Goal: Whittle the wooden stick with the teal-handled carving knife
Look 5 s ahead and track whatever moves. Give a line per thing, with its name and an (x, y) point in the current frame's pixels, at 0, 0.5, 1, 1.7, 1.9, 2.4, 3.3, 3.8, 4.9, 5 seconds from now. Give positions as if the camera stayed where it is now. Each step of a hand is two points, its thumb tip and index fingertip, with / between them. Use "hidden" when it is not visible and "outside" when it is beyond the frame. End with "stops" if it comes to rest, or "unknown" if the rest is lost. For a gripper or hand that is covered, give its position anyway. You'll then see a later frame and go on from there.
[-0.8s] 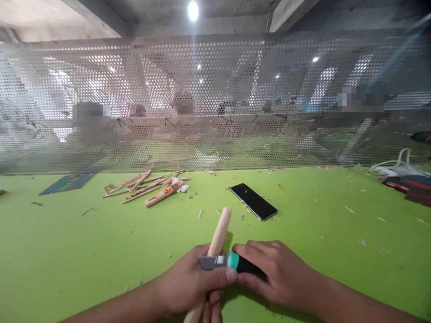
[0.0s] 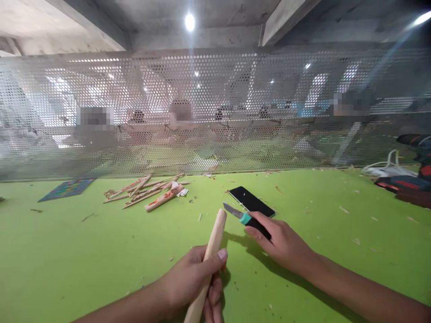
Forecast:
teal and black carving knife: (247, 220) (234, 264) (234, 259) (240, 239) (240, 238) (239, 242) (239, 244) stops
left hand: (225, 250)/(223, 271) (236, 273)/(227, 285) (235, 263)/(215, 296) (225, 244)/(219, 274) (218, 238)/(223, 267) (215, 240)/(226, 266) (225, 248)/(225, 268) (225, 249)/(226, 269) (230, 255)/(224, 267) (230, 254)/(225, 266)
right hand: (246, 229)/(243, 222) (234, 279)/(236, 268) (235, 273)/(235, 258) (239, 249)/(238, 241) (239, 247)/(237, 243) (237, 251)/(239, 248) (237, 256)/(240, 254) (237, 256)/(241, 255) (236, 259)/(244, 258) (236, 259)/(243, 258)

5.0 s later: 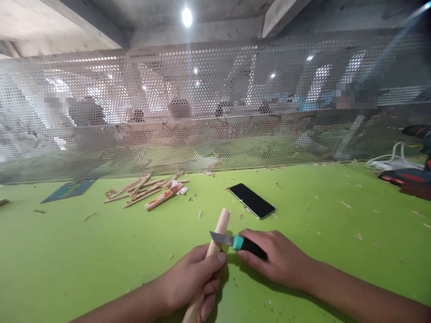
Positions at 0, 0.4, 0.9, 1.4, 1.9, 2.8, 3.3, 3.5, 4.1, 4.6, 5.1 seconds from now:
teal and black carving knife: (238, 243) (238, 243) (238, 244) (238, 244) (238, 244) (238, 244) (238, 244) (238, 244) (240, 229) (238, 253) (237, 255)
left hand: (230, 251)/(225, 263) (230, 251)/(225, 262) (231, 251)/(225, 262) (231, 252)/(225, 262) (230, 251)/(225, 263) (230, 251)/(225, 261) (230, 252)/(225, 261) (230, 251)/(224, 262) (228, 251)/(218, 263) (236, 264)/(229, 267) (236, 258)/(224, 280)
right hand: (236, 256)/(244, 254) (236, 256)/(243, 254) (236, 256)/(243, 254) (236, 256)/(243, 254) (236, 256)/(244, 254) (236, 256)/(244, 255) (235, 256)/(244, 254) (235, 256)/(243, 254) (238, 237)/(243, 242) (235, 265)/(243, 262) (236, 269)/(235, 255)

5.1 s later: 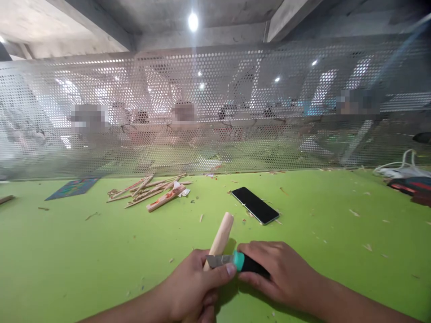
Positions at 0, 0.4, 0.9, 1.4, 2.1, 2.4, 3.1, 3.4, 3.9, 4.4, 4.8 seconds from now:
teal and black carving knife: (239, 261) (252, 221) (240, 265) (250, 227) (237, 264) (238, 255) stops
left hand: (239, 264)/(225, 286) (236, 260)/(220, 277) (243, 277)/(231, 284) (234, 260)/(222, 277) (237, 269)/(226, 283) (238, 263)/(226, 280) (235, 259)/(224, 275) stops
right hand: (238, 275)/(237, 260) (251, 228)/(248, 218) (240, 281)/(234, 263) (249, 237)/(243, 227) (235, 277)/(236, 269) (238, 266)/(234, 254) (236, 265)/(234, 257) (236, 265)/(237, 259) (236, 266)/(244, 266) stops

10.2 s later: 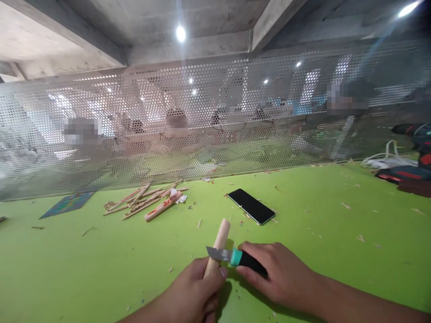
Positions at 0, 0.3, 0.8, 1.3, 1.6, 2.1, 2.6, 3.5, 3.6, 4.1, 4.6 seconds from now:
right hand: (235, 271)/(247, 269) (236, 270)/(248, 269) (236, 270)/(248, 269) (235, 270)/(247, 268) (236, 270)/(247, 269) (235, 270)/(246, 269) (236, 261)/(245, 264) (240, 268)/(245, 264) stops

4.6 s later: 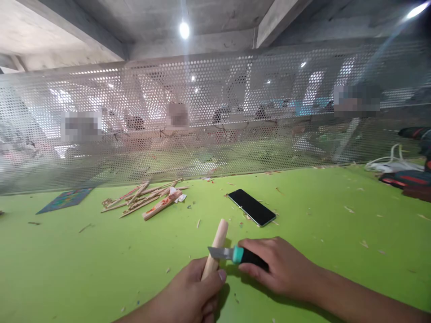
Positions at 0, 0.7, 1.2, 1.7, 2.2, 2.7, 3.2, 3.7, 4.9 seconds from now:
teal and black carving knife: (238, 255) (239, 256) (249, 228) (247, 226) (244, 248) (235, 273) (246, 223) (238, 274) (240, 268)
left hand: (233, 268)/(225, 281) (232, 266)/(225, 282) (238, 275)/(225, 291) (240, 282)/(226, 303) (230, 267)/(226, 264) (241, 280)/(229, 290) (232, 262)/(227, 285) (242, 284)/(233, 299) (243, 272)/(227, 298)
right hand: (237, 268)/(243, 264) (237, 270)/(243, 262) (246, 235)/(246, 235) (245, 236)/(249, 241) (243, 259)/(243, 254) (234, 290)/(247, 285) (244, 231)/(249, 237) (237, 290)/(247, 285) (239, 284)/(247, 277)

